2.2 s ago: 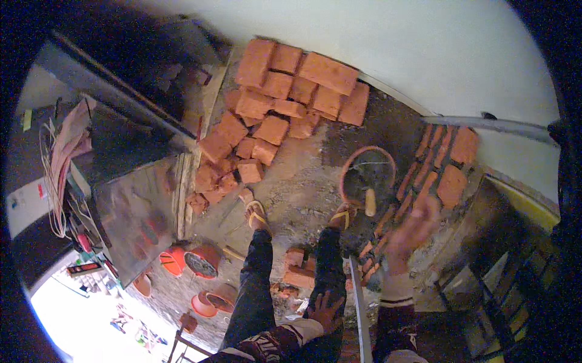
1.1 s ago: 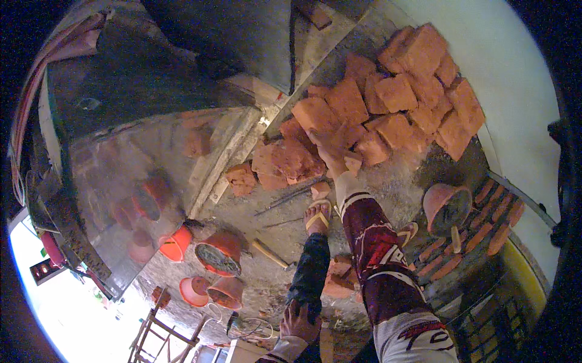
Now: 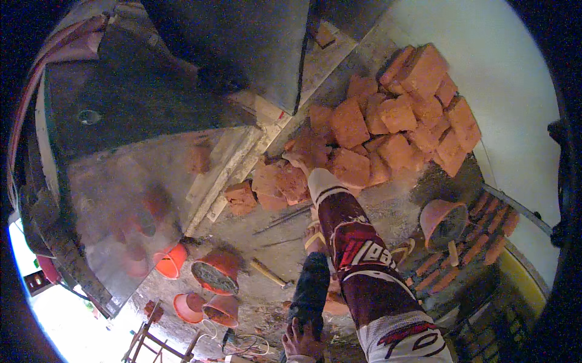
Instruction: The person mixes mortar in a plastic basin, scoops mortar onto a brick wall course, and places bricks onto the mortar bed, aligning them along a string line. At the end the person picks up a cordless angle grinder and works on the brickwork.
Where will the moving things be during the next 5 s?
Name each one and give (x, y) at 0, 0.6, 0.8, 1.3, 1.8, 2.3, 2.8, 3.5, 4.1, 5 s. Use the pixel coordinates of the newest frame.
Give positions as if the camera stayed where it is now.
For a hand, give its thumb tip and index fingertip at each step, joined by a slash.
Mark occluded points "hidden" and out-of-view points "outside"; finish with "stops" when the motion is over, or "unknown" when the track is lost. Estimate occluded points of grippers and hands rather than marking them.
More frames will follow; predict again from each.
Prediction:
broken red brick: (306, 147) (394, 238) (379, 301) (463, 296) (471, 289) (452, 268) (450, 265) (450, 265) (476, 269) (476, 269)
red half brick: (350, 168) (350, 168) (350, 168) (350, 168) (350, 168) (350, 168) (350, 168) (350, 168) (350, 168) (335, 164)
left hand: (324, 335)/(308, 319) (339, 292)/(339, 280) (361, 297)/(366, 278) (462, 322)/(457, 295) (357, 322)/(351, 302) (297, 334)/(272, 311) (296, 333)/(270, 308) (302, 332)/(275, 309) (288, 328)/(267, 310) (299, 336)/(283, 321)
right hand: (287, 157)/(303, 133) (383, 272)/(431, 231) (361, 343)/(412, 300) (447, 329)/(481, 299) (473, 293)/(479, 288) (445, 275)/(466, 268) (446, 276)/(463, 267) (457, 274)/(461, 268) (478, 272)/(483, 264) (336, 173)/(340, 141)

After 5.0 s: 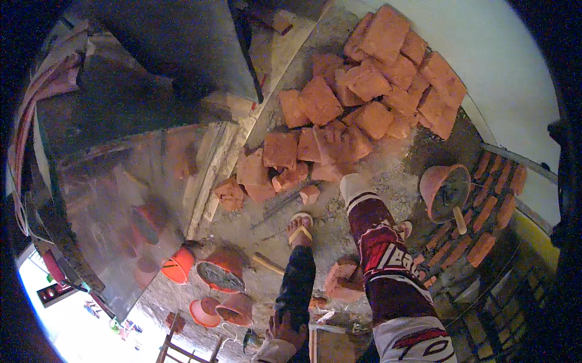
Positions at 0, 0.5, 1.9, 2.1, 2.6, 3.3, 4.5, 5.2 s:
long red brick: (386, 34) (386, 34) (335, 130) (395, 190) (502, 277) (452, 280) (357, 289) (253, 249)
red half brick: (315, 145) (349, 179) hidden hidden hidden hidden (344, 155) (308, 143)
left hand: (304, 328)/(287, 314) (308, 323)/(290, 307) (285, 299)/(266, 286) (281, 297)/(268, 278) (356, 310)/(338, 293) (323, 302)/(314, 284) (357, 299)/(342, 277) (251, 256)/(247, 252)
right hand: (322, 156)/(318, 122) (341, 193)/(350, 177) (331, 192)/(344, 162) (385, 215)/(394, 188) (494, 276)/(504, 266) (439, 275)/(454, 267) (354, 319)/(381, 270) (309, 166)/(318, 132)

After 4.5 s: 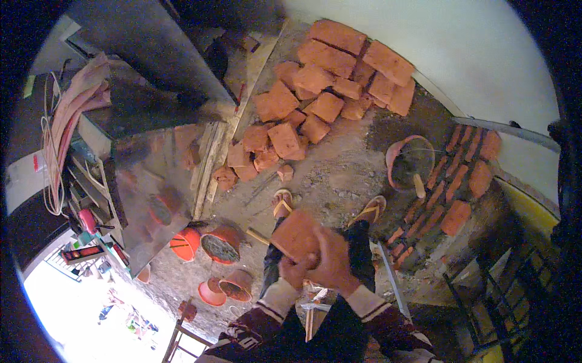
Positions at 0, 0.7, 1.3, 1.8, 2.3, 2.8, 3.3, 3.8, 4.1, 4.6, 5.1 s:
long red brick: (296, 236) (239, 218) (285, 135) stops
red half brick: (286, 141) (280, 136) (341, 201) (466, 260) (446, 259) (434, 250) (430, 248) (432, 246) (437, 246) (440, 245) hidden
left hand: (312, 258)/(303, 241) (239, 226)/(238, 224) (281, 154)/(281, 153) (292, 254)/(284, 246) (311, 257)/(308, 248) (307, 258)/(298, 252) (294, 257)/(290, 252) (311, 262)/(302, 250) (301, 254)/(300, 247) (313, 242)/(307, 235) (307, 240)/(301, 233)
right hand: (300, 267)/(318, 225) (288, 155)/(293, 128) (336, 218)/(356, 194) (451, 283)/(455, 272) (444, 258)/(436, 249) (414, 250)/(432, 246) (405, 252)/(431, 243) (407, 248)/(429, 241) (411, 247)/(433, 240) (414, 244)/(436, 236) (431, 218)/(452, 210)

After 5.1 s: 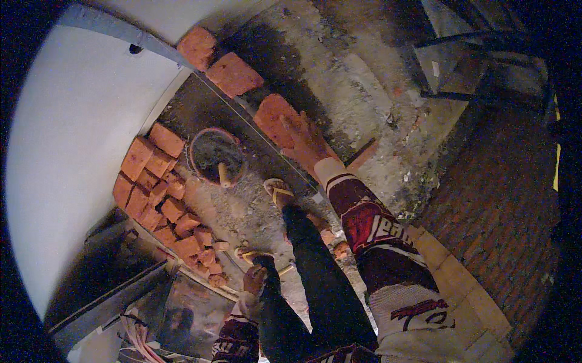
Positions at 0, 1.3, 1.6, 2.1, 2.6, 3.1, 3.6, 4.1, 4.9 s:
long red brick: (188, 247) (188, 247) (188, 247) (185, 246) (190, 249) (225, 251) (187, 259) (185, 245) (185, 245)
left hand: (263, 269)/(261, 266) (313, 299)/(293, 297) (311, 296)/(295, 293) (303, 300)/(291, 296) (296, 306)/(288, 301) (301, 303)/(292, 298) (303, 301)/(293, 298) (295, 310)/(288, 306) (292, 311)/(285, 308)
right hand: (283, 152)/(286, 115) (245, 226)/(245, 216) (260, 249)/(257, 240) (211, 241)/(195, 227) (213, 248)/(197, 226) (240, 253)/(238, 237) (210, 257)/(193, 240) (192, 225)/(186, 216) (187, 239)/(174, 222)

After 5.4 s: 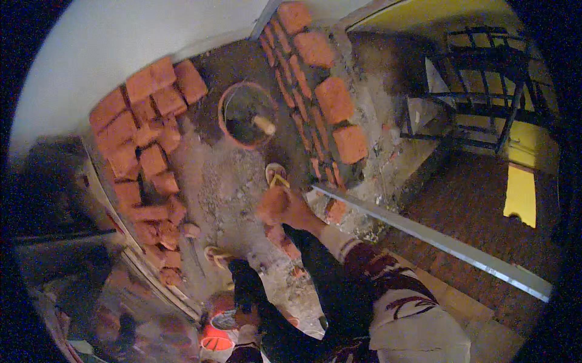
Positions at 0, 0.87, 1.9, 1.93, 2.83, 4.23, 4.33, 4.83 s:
small red brick piece: (272, 205) (260, 195) (272, 269) (272, 267) (401, 134) (361, 187) (368, 176) (376, 96)
left hand: (255, 307)/(239, 307) (254, 211)/(244, 213) (275, 276)/(262, 286) (276, 274)/(262, 284) (396, 150)/(382, 142) (251, 258)/(242, 253) (250, 263)/(240, 257) (262, 314)/(235, 298)
right hand: (265, 217)/(272, 188) (262, 218)/(268, 171) (291, 71)/(315, 51) (291, 72)/(314, 52) (397, 160)/(404, 125) (350, 193)/(360, 178) (356, 181)/(371, 167) (362, 130)/(383, 87)

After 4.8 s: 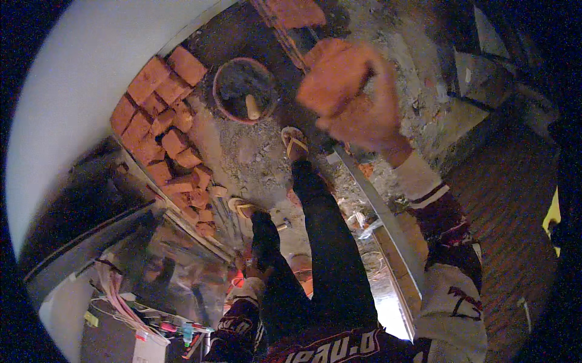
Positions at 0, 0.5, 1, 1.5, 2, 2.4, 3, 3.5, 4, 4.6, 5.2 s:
small red brick piece: (332, 80) (253, 179) (228, 162) (235, 163) stops
red brick chunk: (188, 158) (188, 158) (188, 158) (188, 157) (197, 181) (226, 217) (371, 131) (389, 149) (379, 153) (373, 152) (372, 153)
left hand: (272, 268)/(252, 251) (297, 271)/(276, 263) (295, 272)/(279, 265) (291, 277)/(274, 269) (287, 264)/(273, 259) (234, 224)/(238, 213) (375, 164)/(346, 137) (235, 242)/(231, 241) (247, 237)/(243, 234) (238, 239)/(235, 234) (243, 234)/(239, 230)
right hand: (322, 123)/(353, 59) (250, 191)/(251, 165) (227, 166)/(219, 150) (205, 157)/(202, 146) (222, 168)/(225, 163) (256, 217)/(255, 210) (363, 147)/(384, 114) (379, 146)/(385, 146) (369, 152)/(383, 143) (367, 155)/(380, 145) (366, 156)/(378, 146)

